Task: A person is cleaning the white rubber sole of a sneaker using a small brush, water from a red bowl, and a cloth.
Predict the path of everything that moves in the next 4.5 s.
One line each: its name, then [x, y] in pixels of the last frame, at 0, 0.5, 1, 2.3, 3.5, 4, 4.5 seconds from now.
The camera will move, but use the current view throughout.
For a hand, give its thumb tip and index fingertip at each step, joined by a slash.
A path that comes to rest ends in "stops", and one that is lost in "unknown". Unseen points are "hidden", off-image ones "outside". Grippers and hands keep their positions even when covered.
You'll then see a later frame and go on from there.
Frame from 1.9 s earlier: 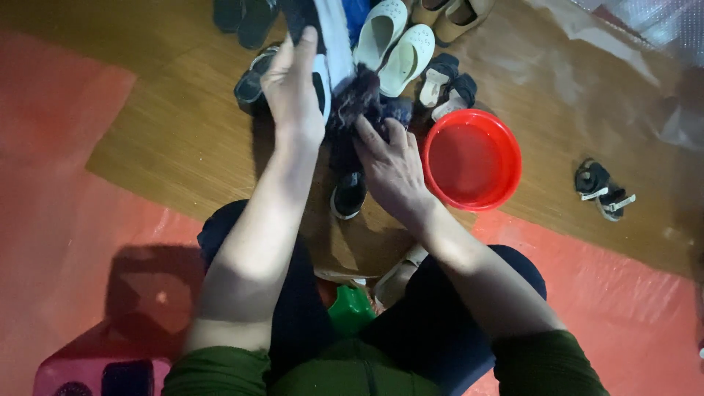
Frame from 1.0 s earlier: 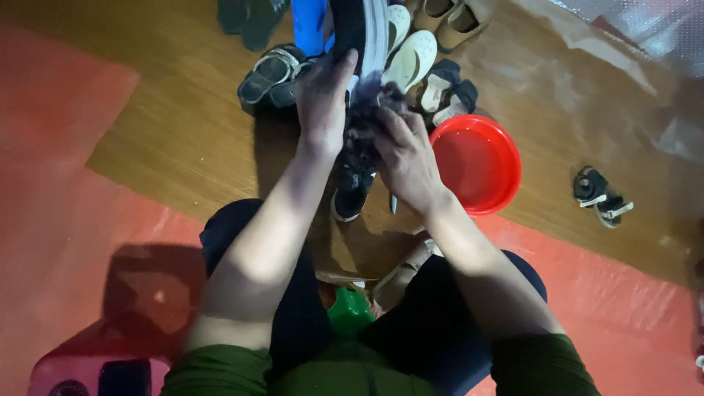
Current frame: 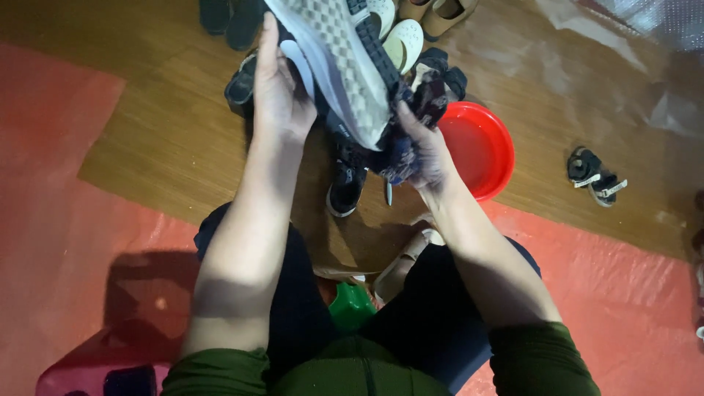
black sneaker with white sole: [336, 64] [326, 55] [332, 48] [447, 137] [308, 54] [334, 56] [354, 78]
dark patterned cloth: [412, 126] [426, 103] [399, 103] [541, 59] [427, 82] [411, 80] [453, 88]
left hand: [266, 29]/[308, 12] [271, 56]/[286, 33] [295, 53]/[311, 33] [407, 190]/[429, 112] [332, 82]/[276, 22] [316, 52]/[334, 34] [306, 48]/[340, 26]
right hand: [406, 109]/[386, 99] [402, 108]/[415, 84] [388, 119]/[397, 97] [528, 78]/[542, 45] [413, 115]/[449, 72] [412, 108]/[430, 64] [467, 79]/[467, 63]

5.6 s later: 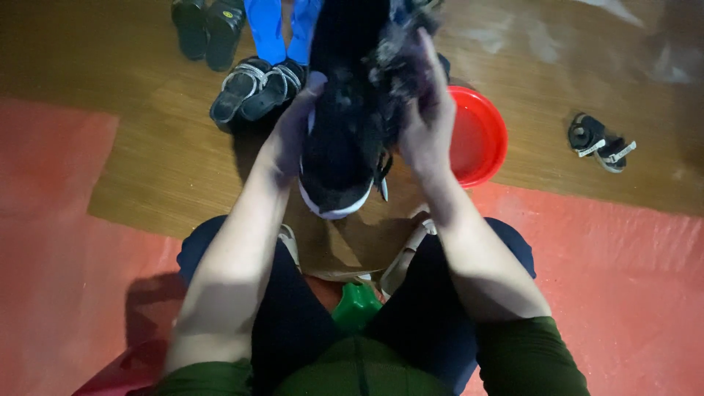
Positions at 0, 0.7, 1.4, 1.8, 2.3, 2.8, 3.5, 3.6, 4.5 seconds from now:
black sneaker with white sole: [343, 105] [309, 97] [373, 107] [294, 89] [256, 92] [297, 104] [272, 74] [266, 69] [277, 76]
dark patterned cloth: [401, 66] [428, 77] [465, 43] [348, 93] [323, 130] [382, 69] [359, 108] [377, 104] [355, 87]
left hand: [319, 89]/[342, 79] [271, 74]/[293, 66] [347, 126]/[362, 99] [254, 69]/[280, 63] [215, 70]/[252, 62] [264, 82]/[289, 88] [201, 54]/[232, 35] [187, 53]/[223, 24] [230, 66]/[251, 57]
right hand: [400, 84]/[422, 36] [441, 103]/[426, 56] [451, 65]/[459, 38] [350, 130]/[330, 106] [337, 160]/[314, 144] [402, 106]/[397, 44] [362, 141]/[349, 112] [385, 120]/[379, 90] [351, 87]/[370, 43]

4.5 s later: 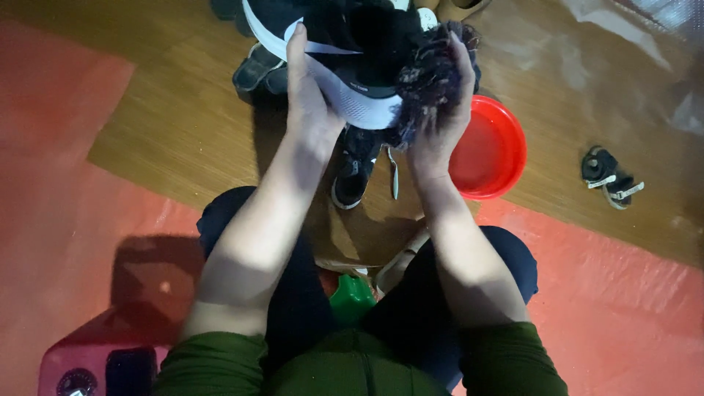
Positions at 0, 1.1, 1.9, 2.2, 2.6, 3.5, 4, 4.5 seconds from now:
black sneaker with white sole: [336, 55] [356, 72] [391, 139] [418, 111] [380, 81] [312, 52] [318, 51] [324, 31]
dark patterned cloth: [429, 82] [442, 96] [458, 81] [496, 71] [447, 100] [466, 218] [470, 249] [470, 249]
left hand: [298, 35]/[309, 30] [300, 33]/outside [406, 143]/[408, 90] [406, 139]/[411, 100] [391, 93]/[388, 52] [263, 8]/outside [261, 5]/outside outside
right hand: [418, 82]/[451, 41] [460, 80]/[457, 63] [460, 68]/[487, 37] [502, 79]/[533, 52] [464, 92]/[468, 77] [513, 198]/[526, 202] [469, 182]/[452, 175] [401, 191]/[394, 176]

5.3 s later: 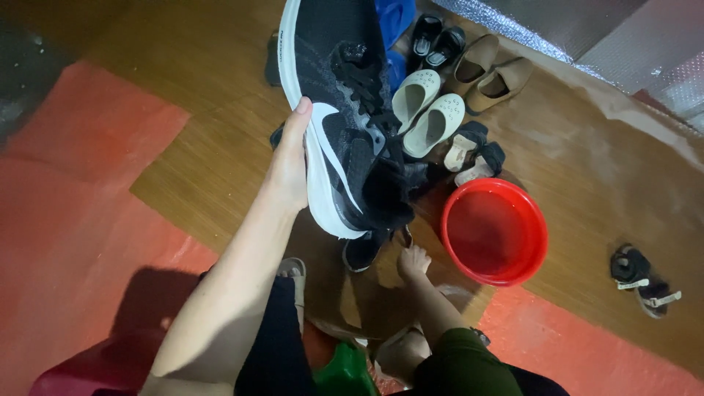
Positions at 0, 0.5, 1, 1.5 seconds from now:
black sneaker with white sole: [341, 116] [346, 112] [348, 119] [305, 119]
small white toothbrush: [408, 241] [423, 236] [430, 240] [491, 244]
left hand: [305, 91]/[333, 100] [303, 91]/[342, 100] [295, 95]/[337, 99] [253, 112]/[297, 90]
right hand: [406, 253]/[406, 256] [403, 252]/[403, 251] [413, 244]/[417, 235] [480, 227]/[478, 217]

